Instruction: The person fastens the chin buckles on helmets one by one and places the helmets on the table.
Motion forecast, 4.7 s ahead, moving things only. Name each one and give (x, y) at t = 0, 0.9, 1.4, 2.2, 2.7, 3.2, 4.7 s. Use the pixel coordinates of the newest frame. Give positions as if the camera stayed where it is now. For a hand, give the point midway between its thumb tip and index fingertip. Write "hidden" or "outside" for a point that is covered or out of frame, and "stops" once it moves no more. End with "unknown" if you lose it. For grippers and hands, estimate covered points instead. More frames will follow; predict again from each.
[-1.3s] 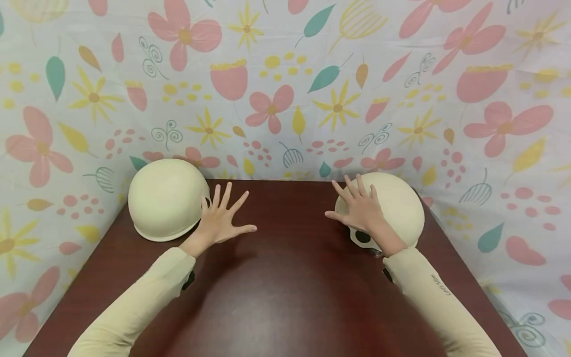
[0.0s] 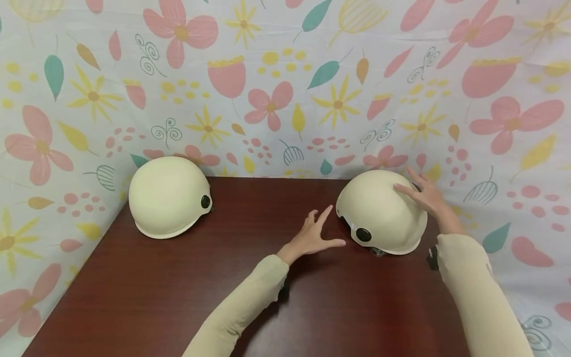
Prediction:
cream helmet: (382, 211) (382, 211) (372, 214) (353, 215) (337, 218) (318, 221) (278, 217)
left hand: (347, 222) (363, 232) (351, 224) (328, 214) (312, 213) (294, 215) (259, 194)
right hand: (411, 175) (406, 179) (400, 184) (379, 188) (364, 194) (347, 198) (323, 201)

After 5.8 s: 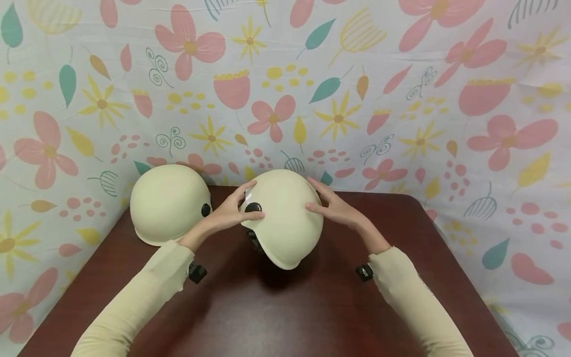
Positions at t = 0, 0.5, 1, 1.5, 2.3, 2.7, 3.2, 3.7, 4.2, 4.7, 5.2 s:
left hand: (268, 196) (266, 201) (273, 194) (274, 191) (277, 191) (276, 195) (284, 204) (299, 212) (274, 201) (244, 201) (251, 212)
right hand: (315, 191) (313, 192) (325, 195) (327, 191) (321, 186) (321, 186) (309, 197) (303, 187) (319, 195) (323, 204) (327, 209)

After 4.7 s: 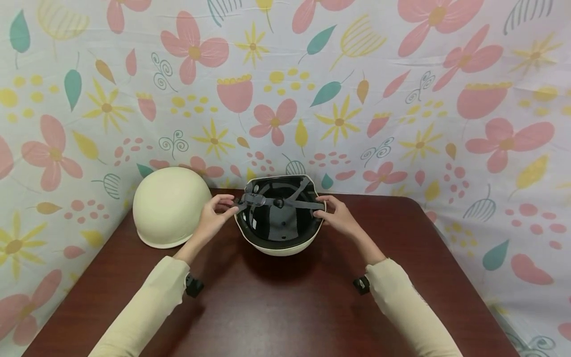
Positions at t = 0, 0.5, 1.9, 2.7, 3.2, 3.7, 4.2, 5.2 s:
left hand: (246, 203) (253, 214) (257, 217) (253, 213) (242, 210) (238, 203) (240, 200) (246, 193)
right hand: (325, 206) (328, 210) (263, 198) (270, 192) (276, 200) (277, 205) (277, 203) (281, 188)

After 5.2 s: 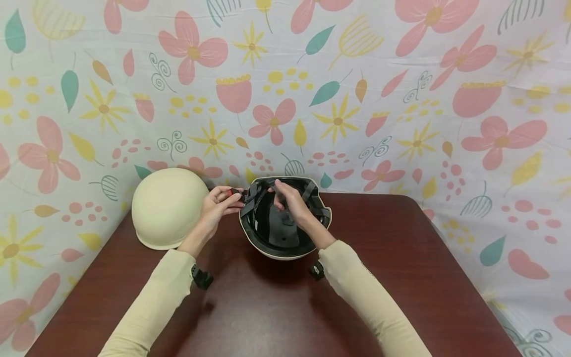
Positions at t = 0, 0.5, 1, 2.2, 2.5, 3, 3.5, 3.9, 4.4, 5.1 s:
left hand: (246, 193) (255, 193) (258, 191) (266, 195) (267, 198) (269, 206) (271, 210) stops
right hand: (281, 187) (286, 188) (284, 189) (277, 199) (276, 203) (276, 209) stops

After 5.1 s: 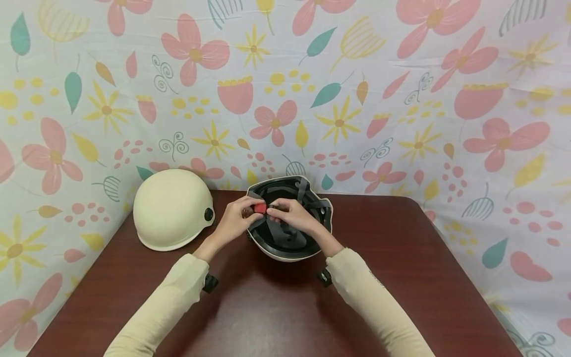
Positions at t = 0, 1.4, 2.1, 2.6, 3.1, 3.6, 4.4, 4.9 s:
cream helmet: (289, 218) (288, 218) (287, 219) (278, 216) (273, 215) (276, 213) (279, 215) (282, 213)
left hand: (273, 209) (266, 226) (261, 225) (250, 216) (246, 210) (250, 208) (254, 209) (255, 210)
right hand: (277, 212) (313, 195) (332, 208) (324, 212) (317, 216) (309, 222) (283, 253) (284, 251)

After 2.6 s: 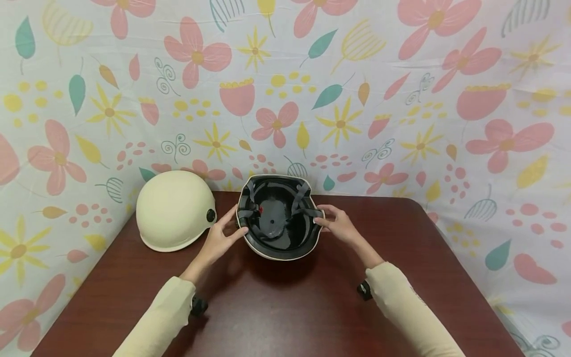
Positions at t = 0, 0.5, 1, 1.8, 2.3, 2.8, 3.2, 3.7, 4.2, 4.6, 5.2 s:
cream helmet: (279, 217) (274, 216) (277, 214) (280, 216) (283, 214) (271, 212) (265, 213) (267, 216) (266, 216) (259, 213) (258, 213)
left hand: (252, 217) (247, 211) (252, 209) (256, 210) (257, 211) (250, 207) (247, 207) (253, 206) (256, 206) (244, 199) (242, 198)
right hand: (325, 213) (318, 217) (310, 223) (284, 254) (285, 252) (277, 247) (274, 247) (271, 227) (275, 223) (281, 217) (284, 222)

